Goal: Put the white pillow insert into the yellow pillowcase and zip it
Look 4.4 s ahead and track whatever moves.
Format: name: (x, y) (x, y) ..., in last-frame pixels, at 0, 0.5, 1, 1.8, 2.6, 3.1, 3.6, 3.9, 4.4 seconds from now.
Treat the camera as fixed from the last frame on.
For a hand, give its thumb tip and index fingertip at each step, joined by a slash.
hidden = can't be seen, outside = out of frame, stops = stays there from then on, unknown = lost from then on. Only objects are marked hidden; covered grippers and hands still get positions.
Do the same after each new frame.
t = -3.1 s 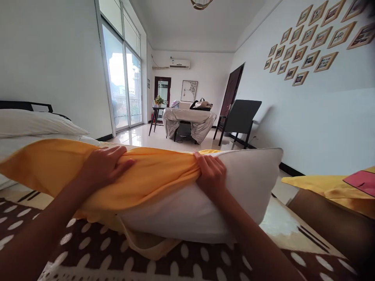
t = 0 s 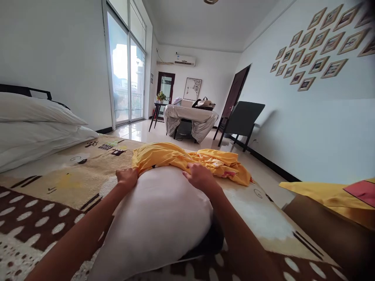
white pillow insert: (163, 209) (163, 193) (163, 197) (162, 199) (171, 204) stops
yellow pillowcase with rabbit print: (163, 158) (165, 157) (167, 160) (168, 164) (166, 166) (164, 163) (165, 175) (167, 179) (166, 178)
left hand: (143, 171)/(139, 174) (139, 177)/(141, 183) (154, 179)/(173, 167) (168, 191)/(177, 183) (156, 187)/(162, 183) (140, 189)/(137, 193) (145, 227)/(134, 224) (157, 182)/(158, 180) (130, 175)/(131, 178)
right hand: (184, 173)/(186, 170) (186, 170)/(187, 166) (171, 197)/(167, 203) (158, 205)/(158, 208) (186, 192)/(178, 187) (204, 172)/(200, 175) (202, 208)/(191, 216) (192, 180)/(188, 179) (197, 175)/(197, 180)

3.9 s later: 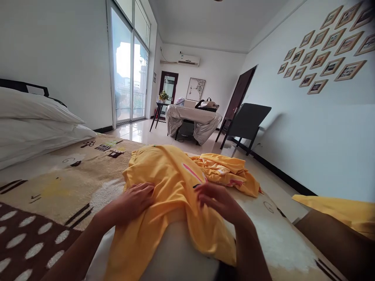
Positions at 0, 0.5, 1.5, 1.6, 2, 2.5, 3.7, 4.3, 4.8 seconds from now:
yellow pillowcase with rabbit print: (167, 194) (166, 192) (167, 193) (167, 193) (167, 193) (164, 190) (165, 192) (165, 186) (166, 180)
left hand: (155, 197)/(156, 192) (122, 190)/(124, 191) (145, 195)/(145, 190) (145, 195)/(146, 194) (137, 181)/(135, 188) (140, 179)/(137, 188) (144, 195)/(136, 205) (142, 252)/(149, 237) (111, 199)/(116, 199)
right hand: (198, 197)/(192, 195) (201, 187)/(202, 193) (205, 191)/(209, 198) (206, 192)/(210, 200) (205, 194)/(211, 202) (203, 177)/(205, 183) (199, 191)/(198, 199) (195, 262)/(192, 233) (227, 208)/(220, 211)

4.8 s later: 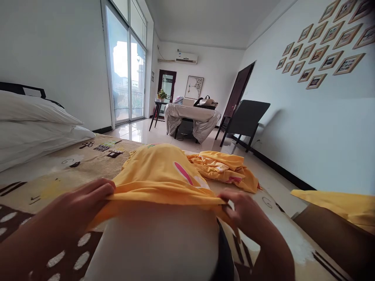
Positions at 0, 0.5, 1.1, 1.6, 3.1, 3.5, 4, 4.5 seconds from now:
white pillow insert: (163, 238) (163, 238) (163, 238) (163, 238) (158, 211) (172, 170) (181, 177) (172, 181)
yellow pillowcase with rabbit print: (163, 178) (164, 170) (162, 172) (163, 169) (158, 156) stops
left hand: (106, 197)/(112, 197) (102, 174)/(110, 169) (104, 178)/(106, 175) (108, 177)/(112, 166) (99, 217)/(104, 190) (111, 152)/(118, 140) (115, 163)/(119, 162) (111, 172)/(119, 176)
right hand: (223, 203)/(216, 207) (239, 176)/(237, 173) (236, 177)/(238, 171) (233, 175)/(237, 166) unknown

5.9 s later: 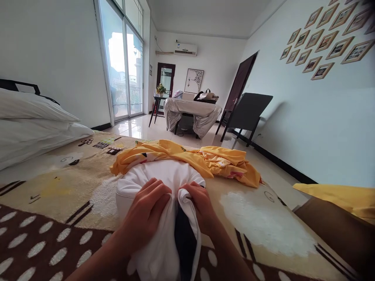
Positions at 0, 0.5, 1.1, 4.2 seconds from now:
white pillow insert: (166, 199) (161, 196) (152, 202) (184, 211)
left hand: (168, 192)/(170, 203) (183, 210)/(165, 214) (157, 182)/(144, 199) unknown
right hand: (181, 196)/(181, 204) (175, 205)/(183, 214) (150, 253)/(138, 241) (189, 176)/(201, 159)

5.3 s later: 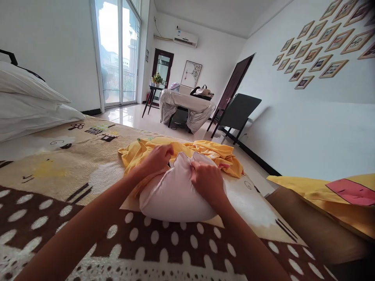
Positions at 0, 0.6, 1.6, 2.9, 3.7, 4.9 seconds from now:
white pillow insert: (179, 191) (177, 202) (177, 187) (192, 177) (188, 189) (192, 179)
yellow pillowcase with rabbit print: (146, 155) (149, 156) (149, 155) (166, 148) (159, 160) (152, 153)
left hand: (171, 153)/(173, 155) (170, 163)/(172, 163) (175, 155)/(175, 155) (168, 160)/(168, 161) (182, 173)/(186, 164) (167, 152)/(165, 155)
right hand: (194, 167)/(193, 171) (189, 181)/(189, 186) (182, 160)/(182, 163) (210, 154)/(206, 151) (191, 165)/(198, 158) (174, 185)/(174, 157)

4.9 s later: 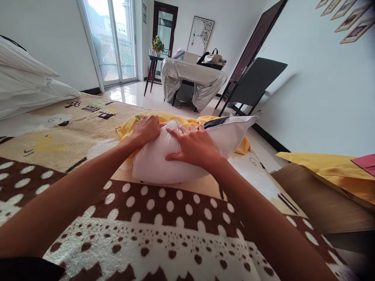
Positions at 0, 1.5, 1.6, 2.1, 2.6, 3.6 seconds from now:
white pillow insert: (187, 152) (193, 149) (193, 148) (199, 150) (205, 148) (231, 155)
yellow pillowcase with rabbit print: (144, 125) (162, 115) (162, 114) (153, 120) (150, 124) (207, 116)
left hand: (161, 124)/(159, 128) (161, 132)/(164, 129) (162, 130)/(164, 125) (158, 140)/(156, 140) (144, 148)/(147, 147) (192, 138)/(195, 131)
right hand: (167, 157)/(167, 128) (195, 134)/(203, 122) (196, 134)/(205, 121) (176, 141)/(174, 140) (155, 156)/(158, 138) (214, 135)/(237, 129)

